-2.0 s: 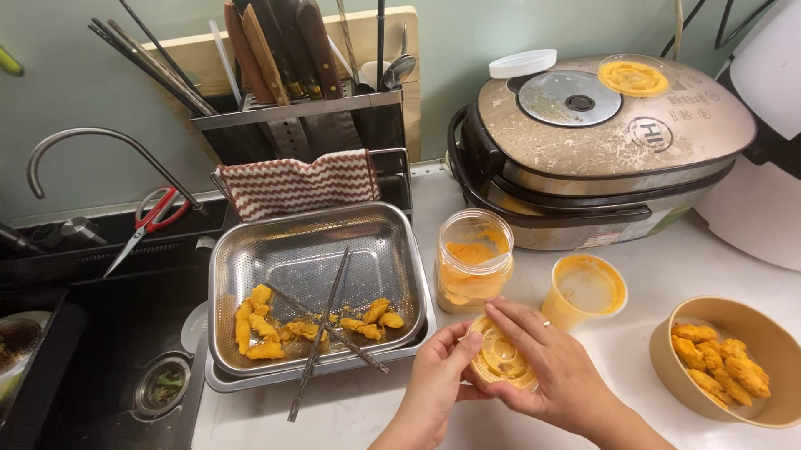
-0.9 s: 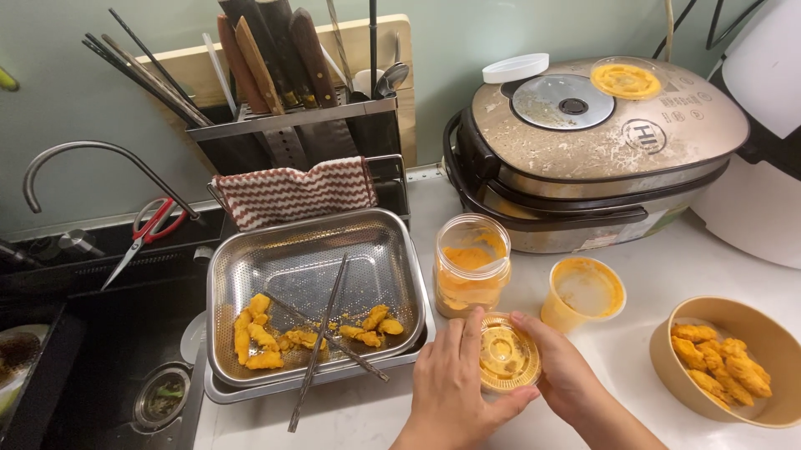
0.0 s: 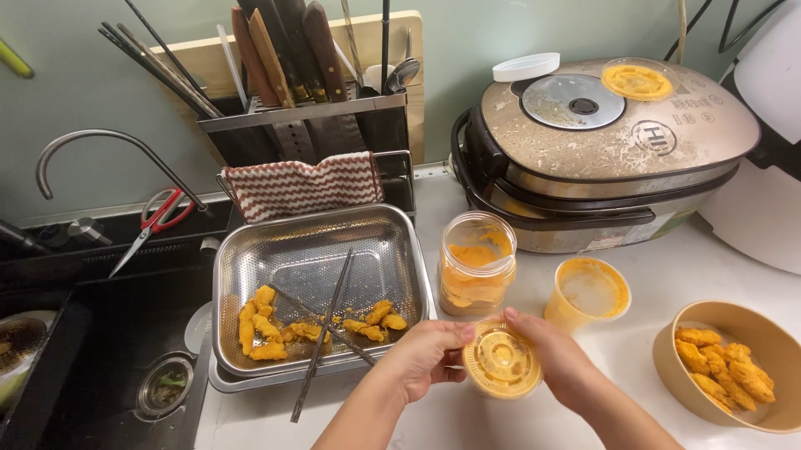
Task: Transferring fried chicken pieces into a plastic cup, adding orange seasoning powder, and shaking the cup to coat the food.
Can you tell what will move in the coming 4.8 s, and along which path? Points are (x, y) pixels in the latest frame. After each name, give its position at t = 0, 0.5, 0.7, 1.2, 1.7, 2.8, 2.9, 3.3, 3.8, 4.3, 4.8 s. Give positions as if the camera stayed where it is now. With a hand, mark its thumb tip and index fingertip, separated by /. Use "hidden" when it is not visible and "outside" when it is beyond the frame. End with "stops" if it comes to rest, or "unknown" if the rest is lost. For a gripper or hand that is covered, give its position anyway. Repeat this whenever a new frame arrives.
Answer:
lidded plastic cup of seasoned chicken: (502, 359) (493, 342) (456, 267) (394, 237) (367, 243) (386, 234) (334, 289) (376, 239) (326, 269) (326, 293) (336, 297)
left hand: (473, 328)/(481, 335) (429, 297)/(458, 307) (337, 281)/(394, 278) (236, 294)/(290, 276) (241, 289)/(289, 278) (254, 283)/(299, 273) (257, 279)/(299, 269) (263, 279)/(301, 273) (297, 284)/(312, 271) (258, 276)/(309, 264) (249, 281)/(303, 264)
right hand: (511, 312)/(485, 323) (511, 357)/(514, 305) (525, 277)/(498, 223) (421, 234)/(405, 217) (379, 246)/(383, 224) (414, 231)/(405, 214) (369, 271)/(384, 240) (389, 239)/(386, 222) (357, 262)/(372, 212) (339, 289)/(352, 255) (366, 261)/(374, 241)

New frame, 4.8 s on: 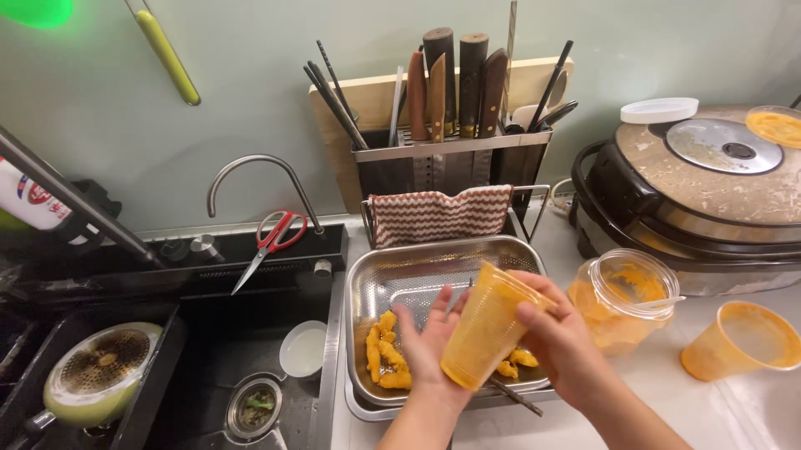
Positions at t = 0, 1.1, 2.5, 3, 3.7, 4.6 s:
lidded plastic cup of seasoned chicken: (491, 326) (520, 320) outside outside outside outside
left hand: (395, 305)/(447, 290) (419, 303)/(469, 296) outside outside outside outside
right hand: (534, 292)/(525, 272) (556, 305)/(545, 278) outside outside outside outside

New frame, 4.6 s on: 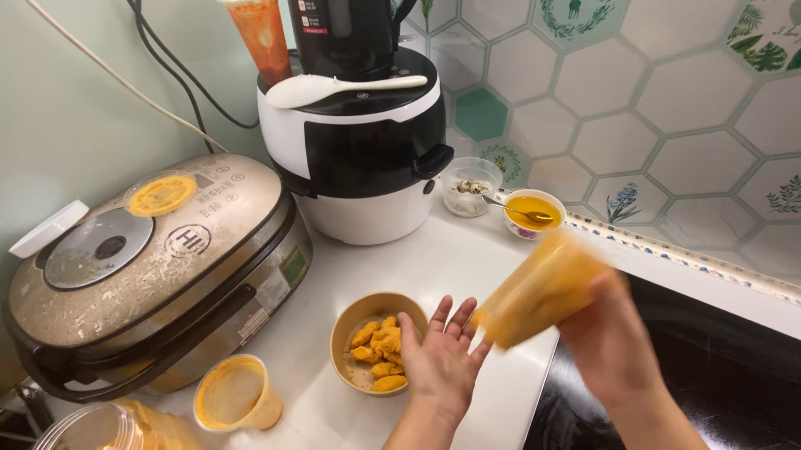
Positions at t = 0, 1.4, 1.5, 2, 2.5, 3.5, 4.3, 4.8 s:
lidded plastic cup of seasoned chicken: (541, 292) (560, 291) (503, 339) (527, 313) (566, 289) (499, 335) (558, 286) (520, 317)
left hand: (401, 314)/(455, 300) (415, 316)/(458, 310) (420, 314)/(465, 306) (420, 316)/(459, 312) (418, 320)/(461, 315) (426, 318)/(460, 314) (451, 314)/(517, 338) (402, 326)/(454, 314)
right hand: (573, 293)/(556, 269) (607, 287)/(575, 257) (554, 314)/(543, 290) (607, 278)/(580, 256) (607, 286)/(579, 264) (532, 321)/(521, 297) (592, 295)/(574, 260) (550, 316)/(540, 287)

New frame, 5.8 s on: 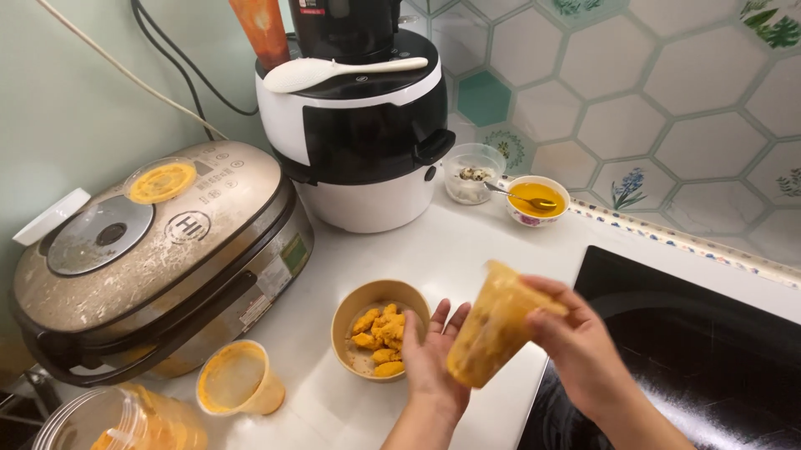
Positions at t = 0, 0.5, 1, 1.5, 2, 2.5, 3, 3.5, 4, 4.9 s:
lidded plastic cup of seasoned chicken: (498, 326) (496, 330) (492, 332) (494, 322) (499, 328) (518, 306) (536, 291) (536, 290) (534, 287) (553, 282)
left hand: (406, 310)/(452, 301) (411, 307)/(456, 300) (415, 308)/(458, 301) (431, 313)/(454, 309) (456, 316)/(503, 344) (401, 315)/(453, 301) (407, 312)/(456, 302) (405, 318)/(449, 310) (417, 312)/(448, 309) (442, 306)/(508, 344)
right hand: (529, 316)/(518, 287) (531, 315)/(518, 290) (528, 314)/(517, 288) (544, 285)/(537, 267) (548, 315)/(512, 258) (584, 286)/(555, 256) (588, 281)/(562, 257) (573, 285)/(548, 265) (553, 291)/(538, 268) (589, 288)/(574, 260)

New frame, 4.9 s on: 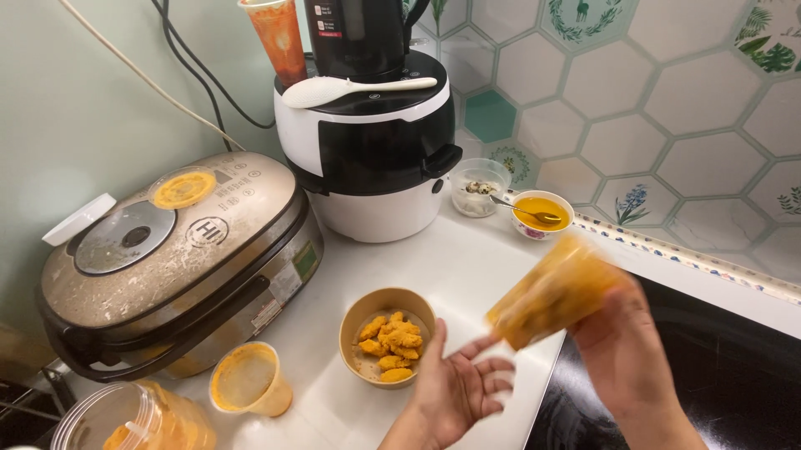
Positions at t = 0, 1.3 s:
lidded plastic cup of seasoned chicken: (556, 294) (505, 325)
left hand: (448, 316)/(511, 354) (404, 329)/(449, 323)
right hand: (590, 299)/(575, 273) (542, 318)/(529, 297)

